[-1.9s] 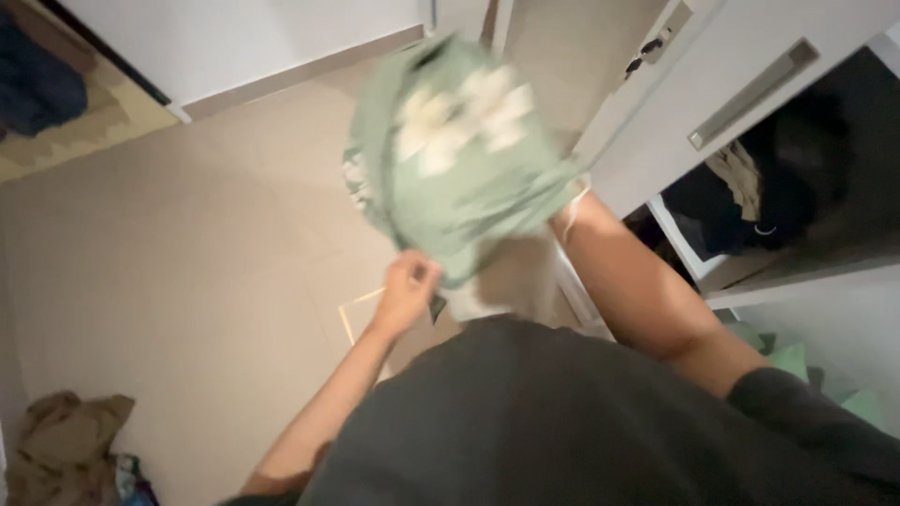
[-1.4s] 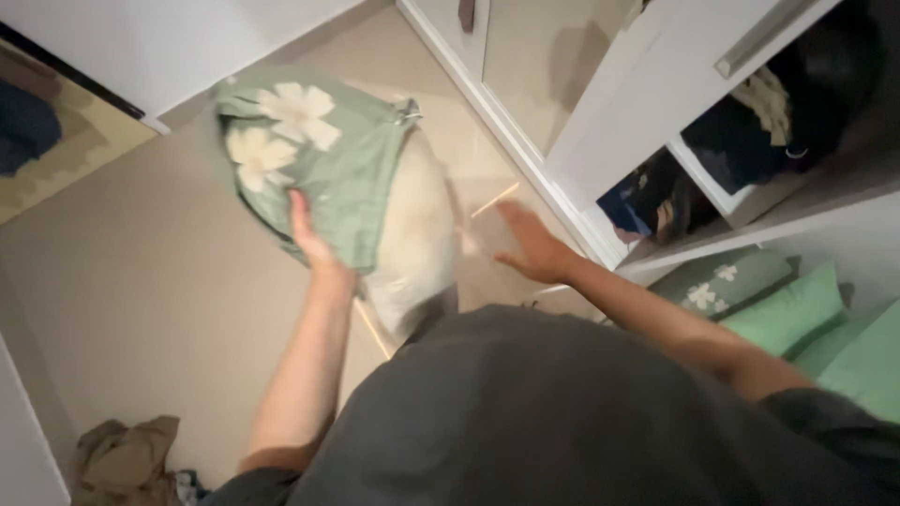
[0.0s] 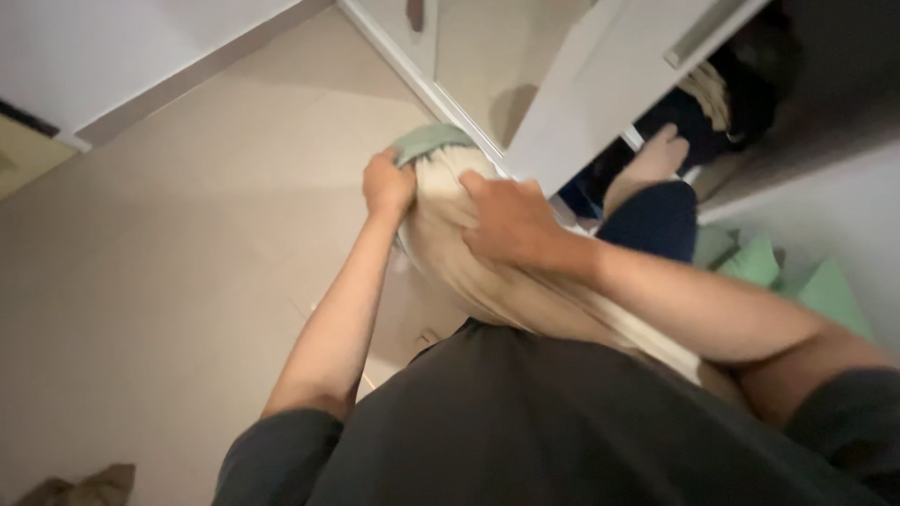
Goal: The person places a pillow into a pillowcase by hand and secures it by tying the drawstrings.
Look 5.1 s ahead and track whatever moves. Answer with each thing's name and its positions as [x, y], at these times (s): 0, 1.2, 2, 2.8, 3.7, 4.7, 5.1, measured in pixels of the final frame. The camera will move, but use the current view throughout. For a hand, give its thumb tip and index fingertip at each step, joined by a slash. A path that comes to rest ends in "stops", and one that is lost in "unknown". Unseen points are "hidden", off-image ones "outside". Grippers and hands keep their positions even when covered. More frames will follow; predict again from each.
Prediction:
green floral pillowcase: [426, 141] [449, 160] [419, 200] [436, 253] [432, 155] [462, 147] [452, 116]
beige bolster pillow: [513, 274] [544, 270] [592, 285] [618, 290] [563, 289] [571, 281] [560, 292]
left hand: [407, 160]/[400, 150] [412, 241]/[414, 227] [514, 237]/[500, 231] [509, 236]/[545, 247] [409, 269]/[396, 270] [458, 161]/[452, 167] [576, 183]/[564, 194]
right hand: [469, 235]/[465, 191] [483, 232]/[475, 176] [502, 198]/[508, 171] [532, 194]/[532, 183] [494, 236]/[487, 174] [505, 226]/[479, 186] [480, 220]/[464, 194]

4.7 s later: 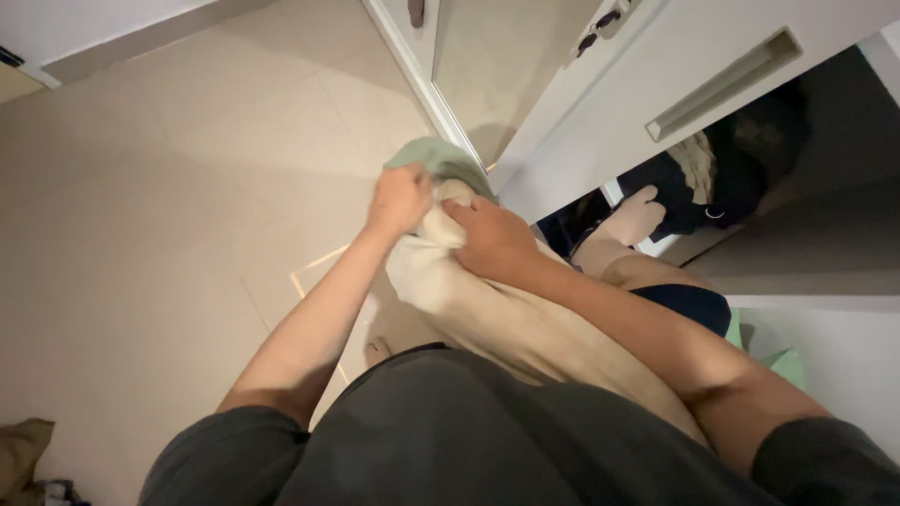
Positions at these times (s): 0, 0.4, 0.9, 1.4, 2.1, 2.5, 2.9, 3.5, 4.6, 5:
green floral pillowcase: [436, 159] [420, 132] [421, 215] [414, 225] [426, 170] [341, 281] [374, 192] [420, 298] [434, 184] [462, 217]
beige bolster pillow: [520, 316] [513, 322] [551, 331] [575, 320] [523, 327] [550, 344] [575, 326] [542, 358] [571, 276] [572, 363]
left hand: [430, 173]/[424, 177] [532, 223]/[521, 230] [387, 266]/[381, 251] [460, 240]/[451, 257] [418, 187]/[390, 188] [405, 238]/[399, 243] [472, 259]/[473, 262] [450, 240]/[437, 240] [448, 263]/[434, 250] [471, 294]/[453, 250]
right hand: [461, 251]/[442, 206] [441, 239]/[431, 208] [441, 264]/[432, 259] [529, 257]/[543, 235] [435, 249]/[415, 227] [499, 259]/[523, 234] [475, 297]/[511, 214] [474, 285]/[487, 262] [518, 226]/[521, 230] [493, 287]/[522, 273]

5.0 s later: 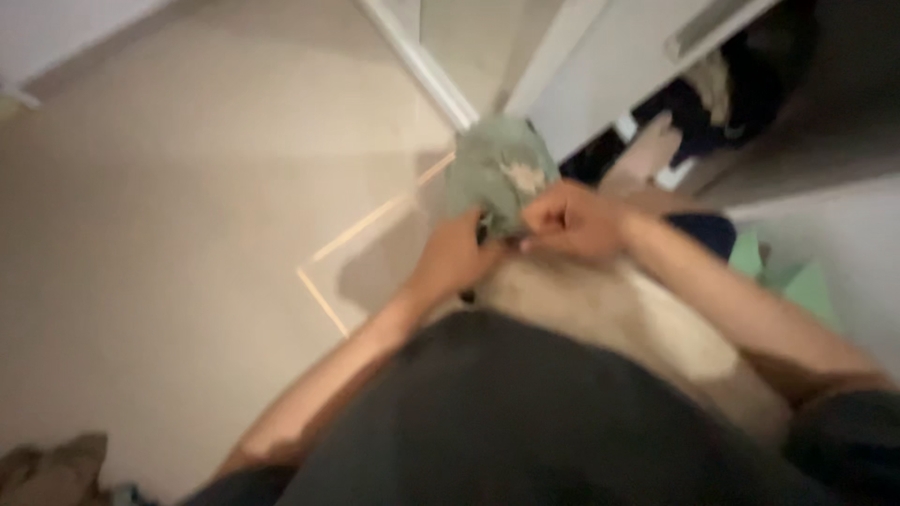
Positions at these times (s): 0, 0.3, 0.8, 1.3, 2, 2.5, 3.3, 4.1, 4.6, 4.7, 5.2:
green floral pillowcase: [495, 176] [450, 198] [456, 201] [433, 234] [383, 137] [399, 193] [308, 185] [424, 193] [435, 209] [449, 203] [491, 194]
beige bolster pillow: [619, 309] [633, 308] [608, 270] [590, 314] [536, 300] [578, 268] [504, 222] hidden hidden hidden hidden
left hand: [515, 250]/[489, 210] [461, 223]/[458, 216] [513, 284]/[512, 281] [480, 202]/[478, 204] [525, 218]/[519, 222] [467, 208]/[471, 208] [220, 188]/[236, 170] [330, 276]/[324, 245] [372, 273]/[355, 242] [379, 279]/[370, 251] [414, 305]/[405, 262]
right hand: [531, 244]/[559, 227] [580, 225]/[583, 210] [602, 334]/[591, 279] [549, 247]/[558, 224] [420, 197]/[427, 171] [498, 196]/[533, 112] [486, 250]/[480, 240] [537, 111]/[511, 119] [522, 178]/[494, 182] [543, 151]/[519, 149] [647, 54]/[635, 91]

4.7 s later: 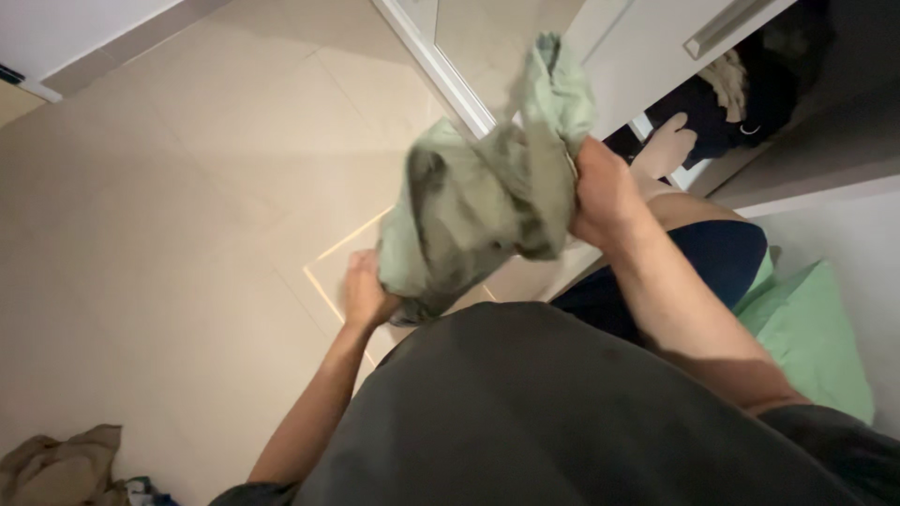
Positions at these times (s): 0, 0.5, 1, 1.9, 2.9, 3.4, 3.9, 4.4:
green floral pillowcase: [471, 204] [515, 196] [440, 180] [478, 154] [446, 211] [486, 142] [447, 182] [456, 163]
left hand: [396, 279]/[387, 251] [432, 307]/[423, 263] [352, 269]/[331, 249] [321, 285]/[309, 257] [355, 267]/[359, 234] [361, 267]/[348, 234] [377, 251]/[375, 228] [382, 261]/[377, 224]
right hand: [571, 154]/[546, 151] [685, 56]/[670, 94] [647, 146]/[648, 163] [708, 50]/[708, 61] [529, 151]/[525, 142] [577, 119]/[574, 115] [495, 133]/[493, 133] [529, 103]/[529, 105]

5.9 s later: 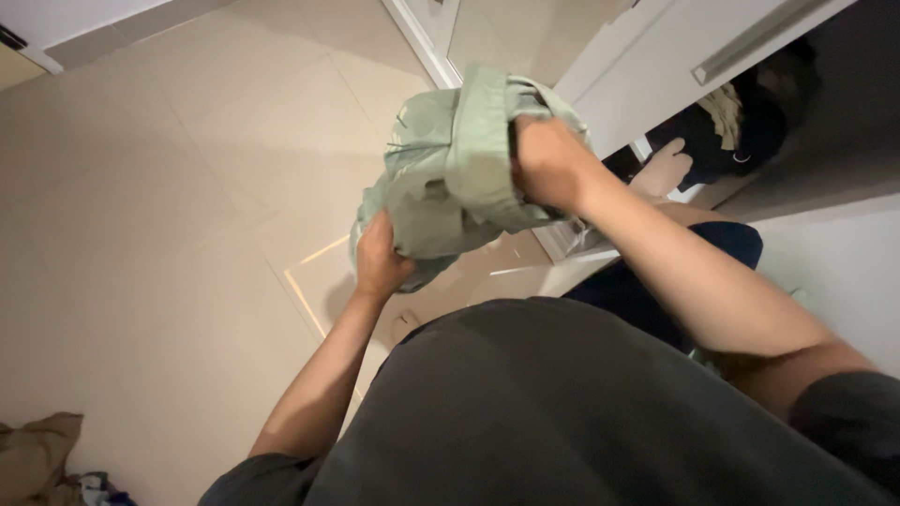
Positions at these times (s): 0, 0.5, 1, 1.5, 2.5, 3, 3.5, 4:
green floral pillowcase: [450, 176] [440, 177] [442, 186] [457, 197] [485, 215] [482, 218] [477, 212] [479, 200]
beige bolster pillow: hidden hidden hidden hidden hidden [514, 165] [520, 167] [549, 166]
left hand: [403, 247]/[398, 210] [404, 259]/[402, 222] [405, 254]/[403, 218] [410, 255]/[409, 223] [433, 264]/[435, 240] [464, 267]/[461, 210] [476, 261]/[461, 216] [427, 172]/[430, 164]
right hand: [511, 158]/[522, 139] [480, 145]/[457, 129] [482, 159]/[489, 157] [497, 232]/[513, 204] [529, 179]/[526, 158] [524, 186]/[502, 143] [513, 212]/[512, 130] [542, 216]/[539, 154]

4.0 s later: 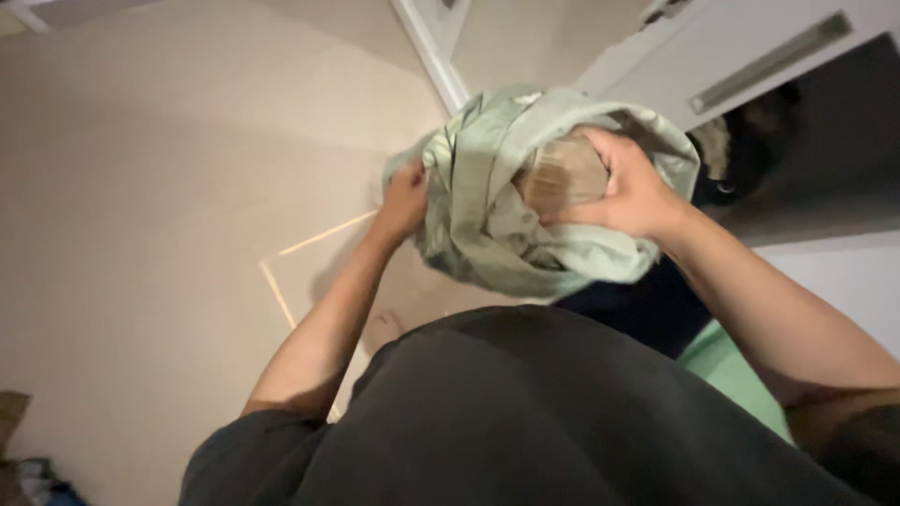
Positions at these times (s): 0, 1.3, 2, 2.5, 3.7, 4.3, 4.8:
green floral pillowcase: [485, 204] [433, 237] [393, 213] [472, 183] [377, 168] [399, 218] [384, 184]
beige bolster pillow: [562, 176] [484, 217] [489, 229] hidden [498, 207] [475, 264] [474, 261]
left hand: [434, 171]/[436, 164] [472, 216]/[454, 228] [397, 126]/[382, 149] [406, 173]/[394, 191] [309, 120]/[282, 119] [414, 157]/[397, 177] [396, 114]/[380, 105]
right hand: [552, 224]/[553, 163] [503, 253]/[493, 195] [495, 294]/[522, 274] [538, 113]/[524, 135] [520, 169]/[562, 192] [477, 286]/[538, 272] [521, 309]/[570, 293]

